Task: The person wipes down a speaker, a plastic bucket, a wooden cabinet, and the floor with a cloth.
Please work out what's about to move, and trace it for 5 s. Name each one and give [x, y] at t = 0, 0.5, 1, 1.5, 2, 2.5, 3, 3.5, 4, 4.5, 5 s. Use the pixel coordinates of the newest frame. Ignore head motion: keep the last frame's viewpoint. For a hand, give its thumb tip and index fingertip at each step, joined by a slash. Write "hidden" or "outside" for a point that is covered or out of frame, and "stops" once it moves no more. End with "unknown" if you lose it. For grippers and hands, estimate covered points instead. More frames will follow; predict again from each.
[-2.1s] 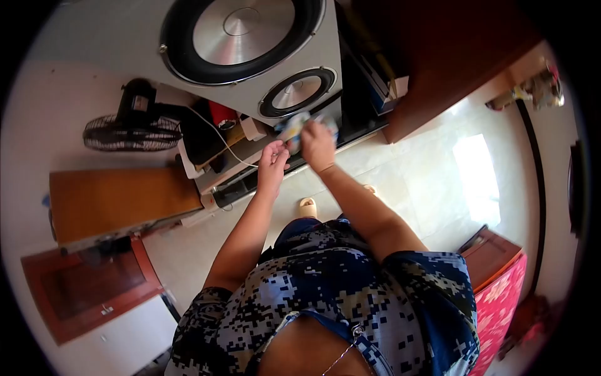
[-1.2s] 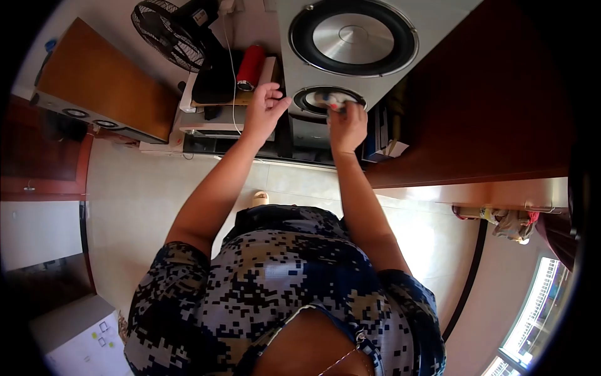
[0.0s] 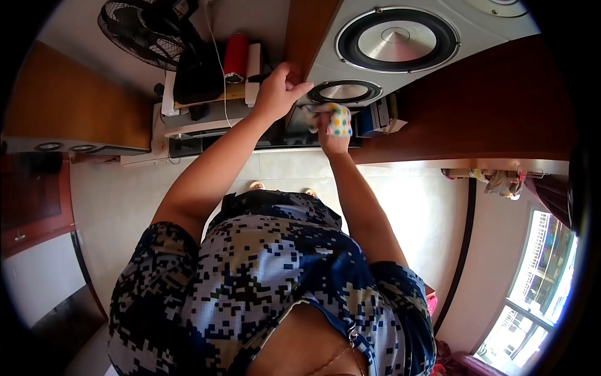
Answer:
white cloth with colorful dots: [332, 118] [319, 119] [334, 119] [371, 118] [358, 116] [343, 142] [311, 113] [286, 106] [302, 115] [400, 91] [325, 109]
left hand: [309, 86]/[298, 75] [311, 87]/[299, 78] [310, 87]/[301, 79] [290, 103]/[283, 100] [288, 124]/[285, 124] [329, 150]/[330, 155] [316, 113]/[301, 107] [291, 99]/[274, 97] [308, 120]/[300, 108] [321, 97]/[317, 86] [299, 92]/[300, 71]
right hand: [320, 122]/[319, 110] [315, 128]/[314, 117] [337, 126]/[334, 117] [378, 122]/[381, 115] [362, 108]/[368, 105] [349, 144]/[344, 139] [366, 169]/[361, 168] [385, 190]/[382, 188] [366, 178]/[364, 176] [390, 92]/[410, 91] [327, 120]/[324, 111]

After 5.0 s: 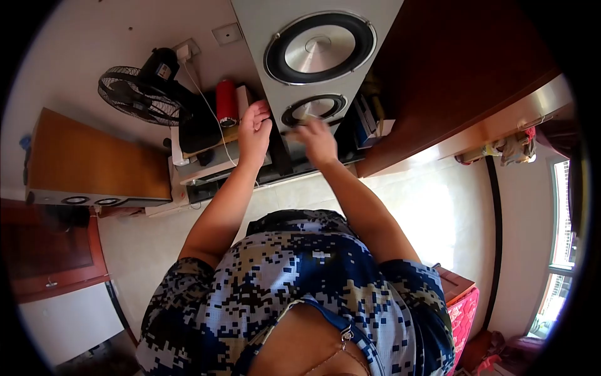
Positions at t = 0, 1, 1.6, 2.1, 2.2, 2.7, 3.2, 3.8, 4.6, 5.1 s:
white cloth with colorful dots: [302, 128] [361, 26] [382, 40] [271, 41] [339, 0] [361, 77] [342, 72] [301, 62] [298, 132] [314, 110]
left hand: [269, 120]/[265, 102] [266, 92]/[257, 72] [266, 93]/[256, 72] [265, 96]/[253, 74] [262, 91]/[251, 68] [277, 70]/[245, 43] [285, 62]/[250, 40] [267, 58]/[246, 39] [279, 68]/[250, 45] [279, 65]/[249, 44]
right hand: [307, 138]/[301, 130] [337, 43]/[354, 22] [367, 70]/[374, 43] [288, 74]/[269, 63] [346, 28]/[332, 7] [360, 98]/[349, 88] [344, 95]/[334, 78] [301, 88]/[292, 72] [298, 146]/[289, 142] [304, 127]/[309, 112]

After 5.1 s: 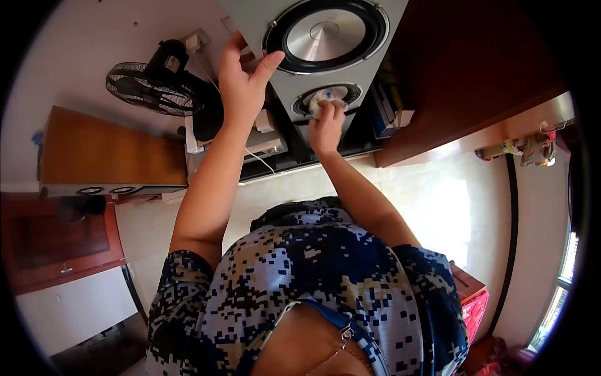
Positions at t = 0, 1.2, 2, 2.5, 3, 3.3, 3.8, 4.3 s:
cream plastic bucket with black label: hidden hidden hidden hidden hidden hidden [22, 180] [34, 170]

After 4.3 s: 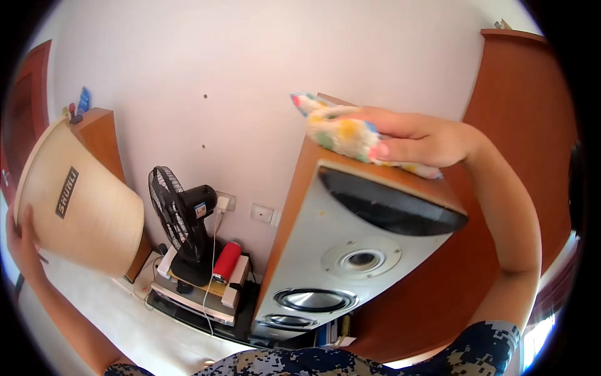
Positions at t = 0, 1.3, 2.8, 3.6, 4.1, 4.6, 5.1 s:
white cloth with colorful dots: [346, 133] [386, 110] [340, 102] [430, 116] [412, 125] [358, 99] [336, 99]
cream plastic bucket with black label: [80, 202] [74, 279] [84, 296] [71, 355] [97, 338] [104, 351] [94, 360]
right hand: [374, 154]/[336, 129] [398, 113]/[385, 110] [363, 121]/[331, 105] [448, 78]/[419, 79] [429, 146]/[397, 130] [362, 103]/[359, 104] [352, 110]/[330, 102]

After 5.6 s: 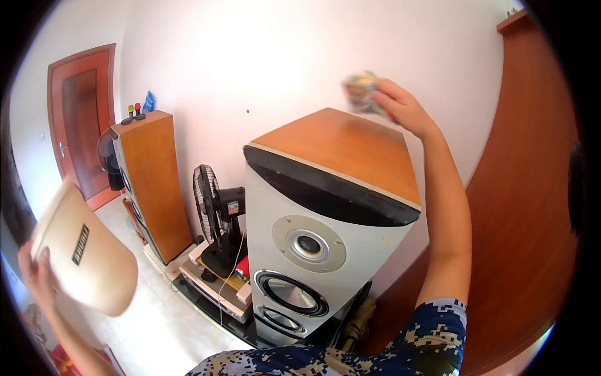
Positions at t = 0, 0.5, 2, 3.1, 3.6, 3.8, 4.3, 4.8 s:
white cloth with colorful dots: [364, 94] [366, 112] [385, 220] [222, 357] outside outside outside outside
cream plastic bucket with black label: [85, 250] [78, 108] [101, 188] [154, 348] outside outside outside outside
right hand: [374, 96]/[362, 94] [364, 109]/[368, 117] [373, 242]/[372, 228] [216, 367]/[206, 354] outside outside outside outside

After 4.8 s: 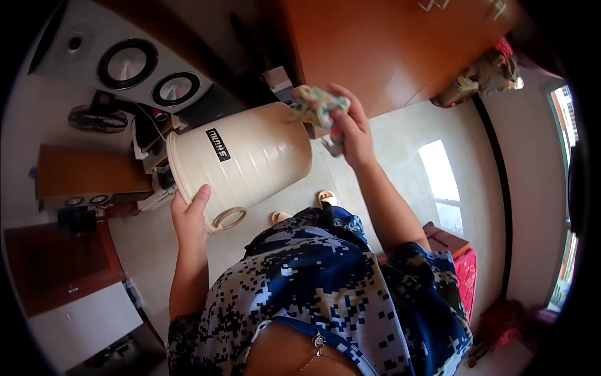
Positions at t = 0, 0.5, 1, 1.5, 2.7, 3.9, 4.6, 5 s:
white cloth with colorful dots: [317, 110] [262, 121] [258, 117] [254, 112] [248, 126] [198, 152] [240, 114] [219, 141]
cream plastic bucket with black label: [239, 160] [234, 184] [204, 162] [187, 160] [186, 115] [205, 132] [229, 165] [222, 196]
left hand: [207, 186]/[200, 172] [205, 219]/[200, 207] [166, 189]/[160, 178] [151, 192]/[144, 181] [173, 169]/[158, 157] [199, 173]/[194, 161] [206, 229]/[197, 197] [204, 213]/[215, 178]
right hand: [336, 107]/[327, 91] [270, 118]/[257, 123] [269, 125]/[258, 121] [252, 129]/[249, 122] [248, 124]/[235, 121] [204, 190]/[191, 162] [228, 116]/[228, 121] [217, 159]/[220, 145]

